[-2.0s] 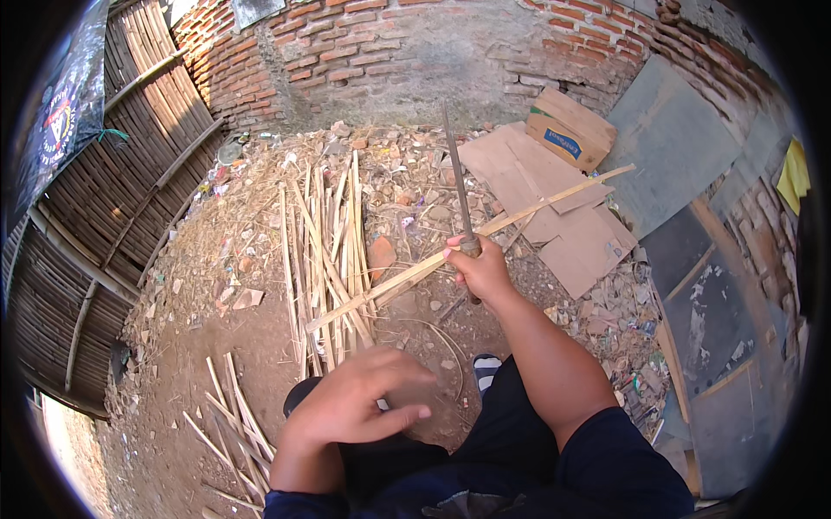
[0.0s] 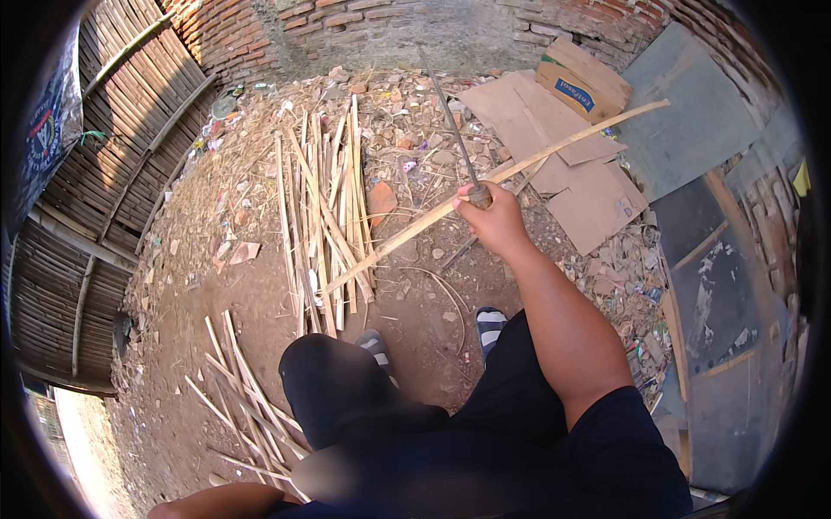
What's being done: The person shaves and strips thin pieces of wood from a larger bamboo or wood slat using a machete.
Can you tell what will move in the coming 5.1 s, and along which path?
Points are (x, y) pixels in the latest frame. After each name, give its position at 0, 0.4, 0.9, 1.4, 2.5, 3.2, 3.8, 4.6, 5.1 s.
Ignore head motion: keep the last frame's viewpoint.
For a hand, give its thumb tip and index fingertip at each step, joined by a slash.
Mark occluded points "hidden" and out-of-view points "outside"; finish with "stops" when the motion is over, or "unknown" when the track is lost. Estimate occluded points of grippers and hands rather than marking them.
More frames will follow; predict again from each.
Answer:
machete: (458, 138) (470, 140) (457, 142) (420, 152) (457, 157) (403, 223) (449, 165) (470, 134) (477, 128)
long pale bamboo slat: (486, 186) (486, 192) (486, 187) (511, 157) (482, 140) (502, 147) (500, 141) (491, 138) (490, 143)
left hand: outside outside/(329, 498) (388, 343)/(358, 324) (393, 256)/(378, 250) (360, 254)/(343, 268) (374, 258)/(357, 272) (373, 263)/(360, 278) (370, 261)/(356, 278) (371, 261)/(353, 276)
right hand: (459, 203)/(465, 197) (461, 205)/(467, 200) (454, 207)/(459, 200) (454, 219)/(460, 188) (491, 211)/(498, 193) (470, 242)/(476, 217) (483, 223)/(491, 206) (488, 204)/(500, 187) (496, 198)/(510, 179)

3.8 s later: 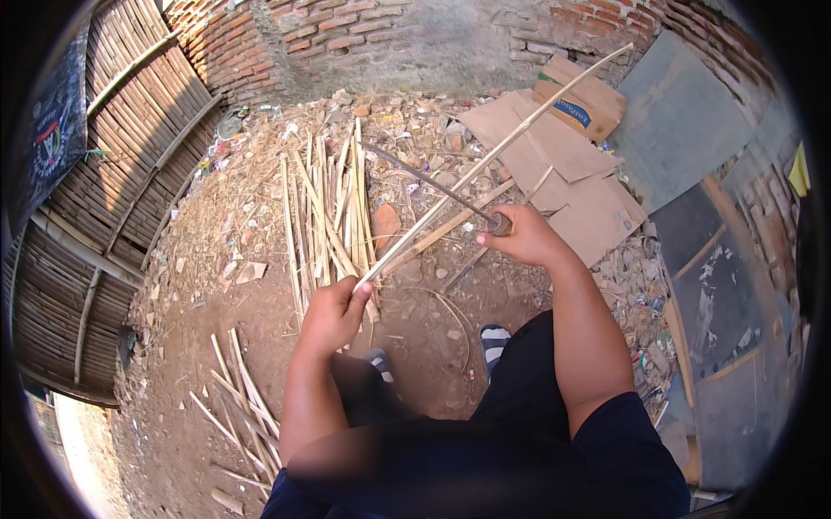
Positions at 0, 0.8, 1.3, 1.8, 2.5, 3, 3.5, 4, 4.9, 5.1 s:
machete: (438, 187) (456, 156) (463, 150) (437, 171) (387, 251) (427, 180) (446, 167) (423, 202) (485, 164) (399, 226)
long pale bamboo slat: (486, 161) (477, 158) (476, 164) (475, 158) (481, 158) (475, 157) (472, 162) (468, 162) (468, 170) (470, 163)
left hand: (368, 285)/(356, 300) (366, 283)/(352, 300) (366, 283)/(349, 298) (365, 286)/(354, 301) (385, 300)/(361, 305) stops
right hand: (473, 241)/(480, 225) (477, 223)/(488, 205) (484, 217)/(498, 197) (474, 231)/(486, 217) (457, 258)/(465, 237) (478, 232)/(488, 217) (478, 232)/(492, 215) (471, 248)/(483, 231) (488, 221)/(500, 207) (459, 256)/(470, 234)

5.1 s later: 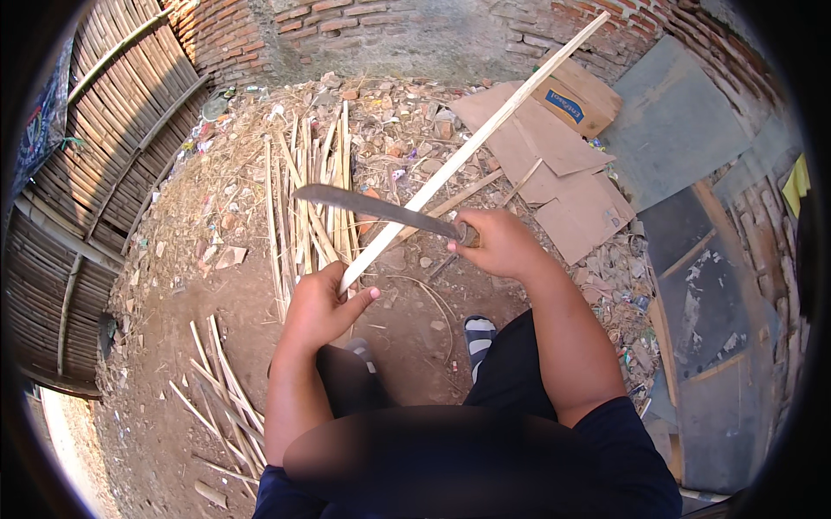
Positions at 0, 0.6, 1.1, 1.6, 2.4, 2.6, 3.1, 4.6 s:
machete: (388, 211) (380, 241) (378, 242) (382, 238) (462, 141) (379, 241) stops
right hand: (451, 245)/(462, 223) (448, 264)/(458, 240) (450, 253)/(458, 232) (454, 253)/(460, 233) (472, 217)/(484, 207) (446, 255)/(457, 234) stops

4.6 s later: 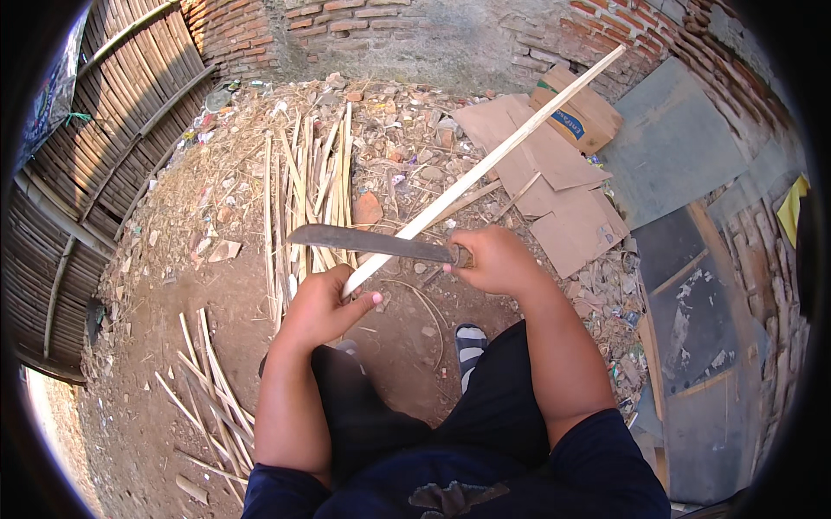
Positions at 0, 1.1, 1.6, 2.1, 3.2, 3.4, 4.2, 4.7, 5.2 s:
machete: (382, 244) (381, 245) (382, 247) (382, 249) (368, 257) (465, 151) (381, 248) (384, 234) (385, 234)
right hand: (451, 265)/(460, 244) (450, 266)/(458, 244) (454, 263)/(462, 244) (452, 264)/(460, 242) (445, 267)/(453, 247) (479, 218)/(489, 206) (453, 264)/(464, 246) (454, 261)/(464, 243) (453, 261)/(463, 238)

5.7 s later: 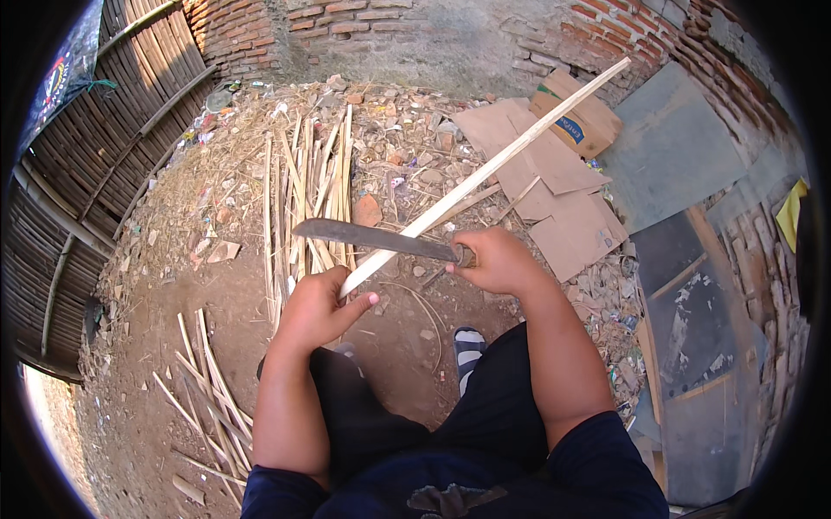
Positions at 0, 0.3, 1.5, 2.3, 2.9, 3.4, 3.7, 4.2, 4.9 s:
machete: (386, 240) (478, 153) (388, 240) (467, 163) (511, 147) (409, 170) (388, 204) (384, 228) (469, 158)
long pale bamboo slat: (480, 175) (475, 173) (482, 168) (481, 172) (465, 213) (430, 225) (418, 212) stops
left hand: (375, 300)/(343, 299) (370, 299)/(339, 297) (367, 299)/(336, 301) (370, 300)/(342, 298) (372, 297)/(349, 276) (361, 277)/(342, 276) (352, 277)/(326, 284) (356, 275)/(325, 284) (354, 275)/(322, 278)
right hand: (455, 266)/(462, 245) (487, 224)/(499, 212) (457, 262)/(465, 245) (474, 230)/(483, 224) (480, 210)/(475, 201) (437, 248)/(441, 218) (446, 250)/(456, 226) (451, 257)/(459, 239) (474, 229)/(483, 216)

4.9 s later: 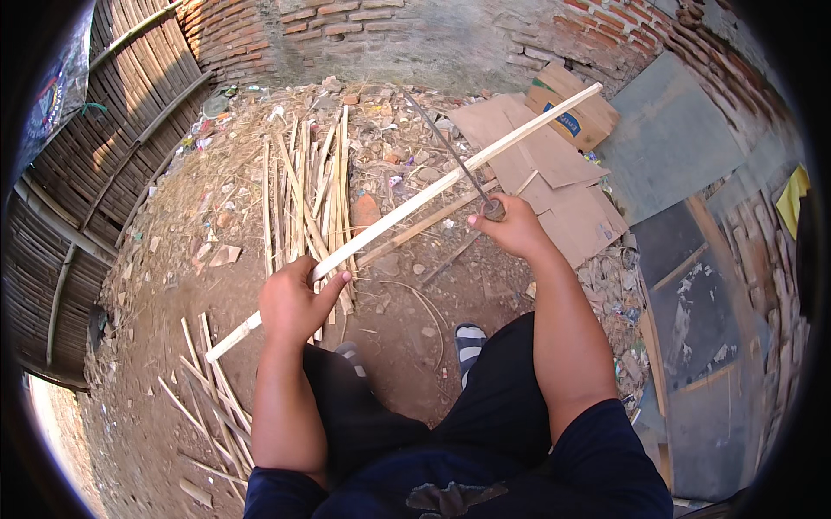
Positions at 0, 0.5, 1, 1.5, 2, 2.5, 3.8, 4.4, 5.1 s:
machete: (456, 156) (452, 157) (453, 155) (454, 155) (475, 157) (477, 156) (369, 253) (407, 203) (454, 158)
right hand: (463, 226)/(473, 212) (465, 228)/(475, 216) (464, 230)/(477, 216) (468, 227)/(479, 210) (475, 219)/(487, 207) (475, 218)/(487, 211) (441, 264)/(446, 244) (456, 243)/(467, 229) (469, 222)/(478, 209)

